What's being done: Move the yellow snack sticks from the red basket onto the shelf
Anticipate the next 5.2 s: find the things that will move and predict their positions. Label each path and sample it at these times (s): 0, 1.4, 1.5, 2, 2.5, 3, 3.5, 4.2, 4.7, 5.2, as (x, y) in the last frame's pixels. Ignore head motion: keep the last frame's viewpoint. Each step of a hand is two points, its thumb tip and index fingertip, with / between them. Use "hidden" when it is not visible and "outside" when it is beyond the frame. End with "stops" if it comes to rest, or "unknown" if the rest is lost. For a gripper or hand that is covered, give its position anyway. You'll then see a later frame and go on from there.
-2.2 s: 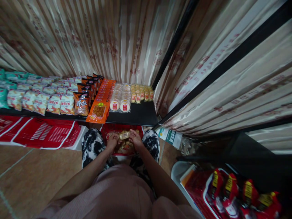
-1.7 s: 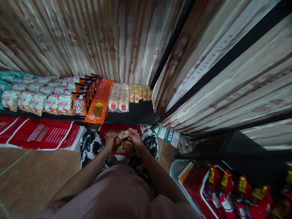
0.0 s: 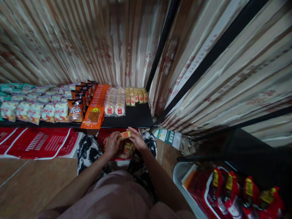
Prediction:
yellow snack stick pack: (125, 134) (129, 128) (130, 127) (132, 120) (137, 115) (139, 110) (141, 105) (140, 101) stops
left hand: (119, 139)/(121, 138) (125, 124)/(125, 123) (126, 123)/(126, 122) (131, 120)/(130, 116) (134, 116)/(135, 113) (136, 114)/(139, 111) (138, 110)/(140, 107) (138, 107)/(139, 105) stops
right hand: (131, 134)/(129, 128) (130, 133)/(130, 126) (131, 132)/(131, 125) (133, 124)/(133, 119) (138, 118)/(138, 114) (140, 114)/(141, 110) (142, 108)/(142, 105) (141, 104)/(142, 101) (140, 104)/(140, 101) (140, 104)/(139, 100)

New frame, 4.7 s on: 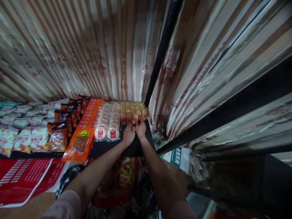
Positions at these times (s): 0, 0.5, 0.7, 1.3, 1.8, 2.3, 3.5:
left hand: (133, 128)/(135, 124) (132, 127)/(134, 124) (132, 127)/(134, 124) (132, 127)/(134, 124) (131, 134)/(134, 132) (124, 146)/(128, 145) (112, 182)/(115, 180)
right hand: (137, 122)/(137, 118) (137, 123)/(136, 118) (137, 124)/(135, 118) (136, 126)/(133, 120) (134, 134)/(131, 129) (127, 146)/(124, 141) (114, 184)/(111, 183)

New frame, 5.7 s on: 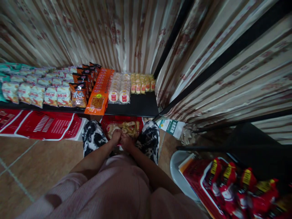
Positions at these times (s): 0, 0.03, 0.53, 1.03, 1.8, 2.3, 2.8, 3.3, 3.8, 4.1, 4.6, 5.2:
yellow snack stick pack: hidden hidden (122, 128) (124, 128) (126, 128) (127, 127) (130, 128) (132, 127) (132, 125) (131, 125) (135, 119) (140, 112)
left hand: (120, 132)/(121, 131) (120, 132)/(121, 131) (118, 128)/(120, 126) (120, 127)/(122, 126) (122, 128)/(123, 127) (124, 129)/(127, 128) unknown
right hand: (122, 142)/(119, 138) (122, 141)/(119, 137) (126, 133)/(122, 131) (132, 128)/(129, 127) (131, 125)/(130, 122) (133, 122)/(131, 121) (133, 120)/(133, 124) (135, 119)/(135, 123) (136, 119)/(134, 122) (136, 120)/(133, 122) (134, 120)/(134, 118) (139, 115)/(140, 113)

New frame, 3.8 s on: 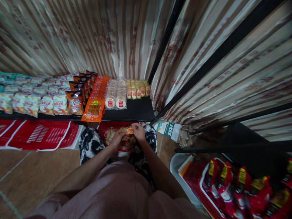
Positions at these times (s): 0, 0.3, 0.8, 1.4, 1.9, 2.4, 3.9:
yellow snack stick pack: (129, 130) (129, 130) (131, 123) (137, 117) (139, 111) (143, 107) (146, 94)
left hand: (127, 132)/(127, 132) (126, 127)/(126, 129) (129, 119)/(129, 123) (136, 112)/(134, 116) (138, 111)/(137, 110) (141, 108)/(140, 106) (144, 101)/(143, 98)
right hand: (133, 124)/(131, 127) (133, 125)/(130, 126) (131, 125)/(131, 123) (135, 119)/(137, 118) (138, 114)/(140, 112) (142, 110)/(144, 107) (145, 97)/(148, 94)

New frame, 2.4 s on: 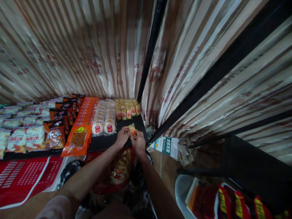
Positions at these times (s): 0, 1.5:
yellow snack stick pack: (133, 130) (136, 114)
left hand: (131, 132)/(130, 129) (134, 122)/(133, 118)
right hand: (132, 134)/(134, 130) (135, 117)/(138, 114)

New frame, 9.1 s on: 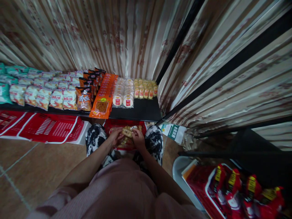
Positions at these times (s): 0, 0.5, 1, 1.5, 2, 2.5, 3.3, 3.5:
yellow snack stick pack: (127, 133) (129, 131) (131, 130) (134, 128) (136, 126) (139, 123) (142, 119) (144, 116)
left hand: (123, 131)/(122, 128) (124, 128)/(124, 126) (127, 125)/(126, 125) (129, 124)/(131, 123) (133, 123)/(134, 122) (136, 118)/(135, 122) (141, 125)/(140, 123) (142, 122)/(142, 120)
right hand: (133, 133)/(133, 130) (131, 135)/(130, 129) (133, 133)/(133, 129) (137, 132)/(137, 127) (139, 130)/(137, 127) (143, 126)/(143, 124) (146, 117)/(148, 114) (146, 117)/(151, 112)

